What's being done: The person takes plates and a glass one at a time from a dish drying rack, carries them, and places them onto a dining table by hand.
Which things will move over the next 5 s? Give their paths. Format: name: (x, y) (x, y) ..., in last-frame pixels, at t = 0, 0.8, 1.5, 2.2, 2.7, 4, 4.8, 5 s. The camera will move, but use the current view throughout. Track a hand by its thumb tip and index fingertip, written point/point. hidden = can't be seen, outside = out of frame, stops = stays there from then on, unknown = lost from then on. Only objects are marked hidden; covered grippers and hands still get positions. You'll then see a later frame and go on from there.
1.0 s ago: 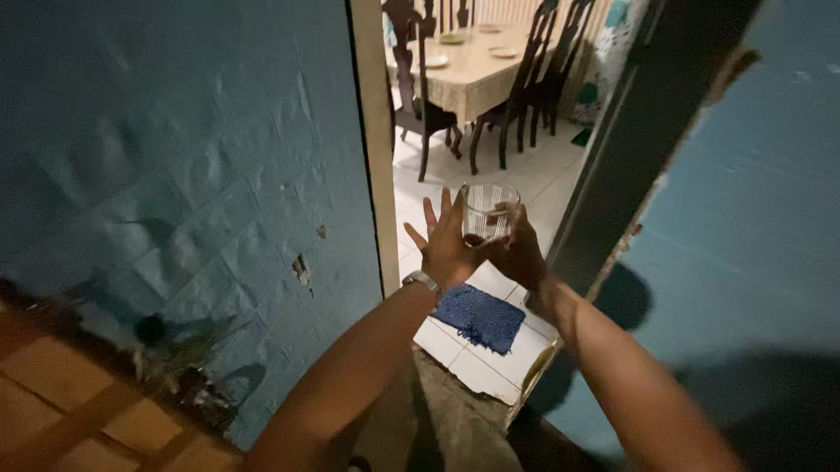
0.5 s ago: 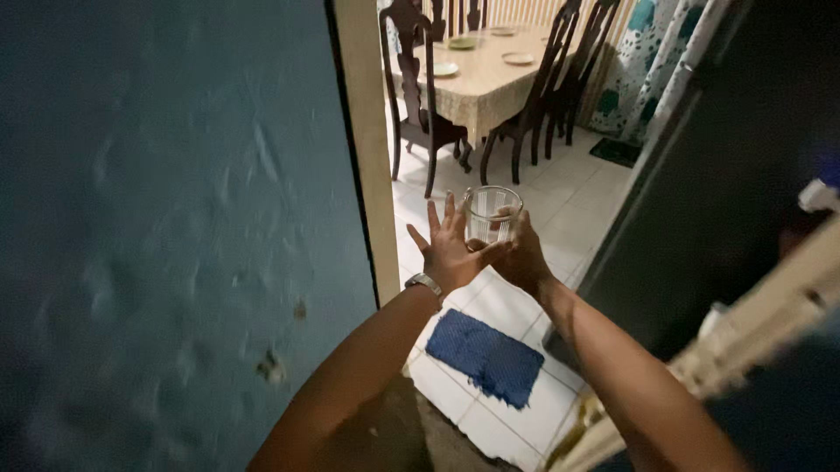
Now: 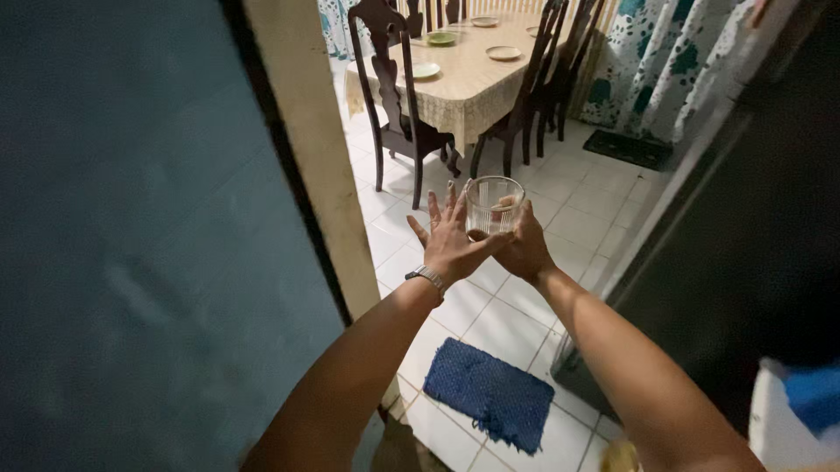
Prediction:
clear ribbed drinking glass: (493, 207) (517, 105) (540, 64) (577, 34) (595, 11) outside outside outside
left hand: (513, 239)/(468, 183) (528, 120)/(497, 89) (546, 73)/(529, 51) (583, 39)/(568, 23) (597, 16)/(586, 5) outside outside outside
right hand: (471, 235)/(502, 202) (503, 126)/(522, 106) (528, 80)/(544, 66) (567, 51)/(581, 37) (585, 27)/(597, 16) outside outside outside

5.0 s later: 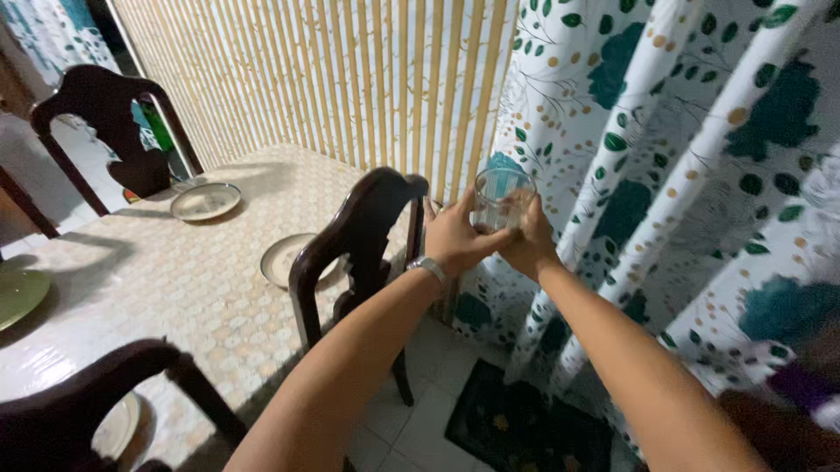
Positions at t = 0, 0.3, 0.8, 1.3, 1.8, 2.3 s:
clear ribbed drinking glass: (503, 201) (463, 108) (372, 86) (333, 116) (315, 178) (321, 224)
left hand: (513, 236)/(477, 179) (476, 137)/(439, 100) (389, 106)/(348, 77) (334, 109)/(292, 104) (315, 135)/(276, 112) (307, 148)/(270, 128)
right hand: (483, 230)/(508, 199) (446, 136)/(473, 108) (362, 112)/(376, 87) (328, 135)/(335, 113) (314, 193)/(318, 171) (322, 239)/(327, 218)

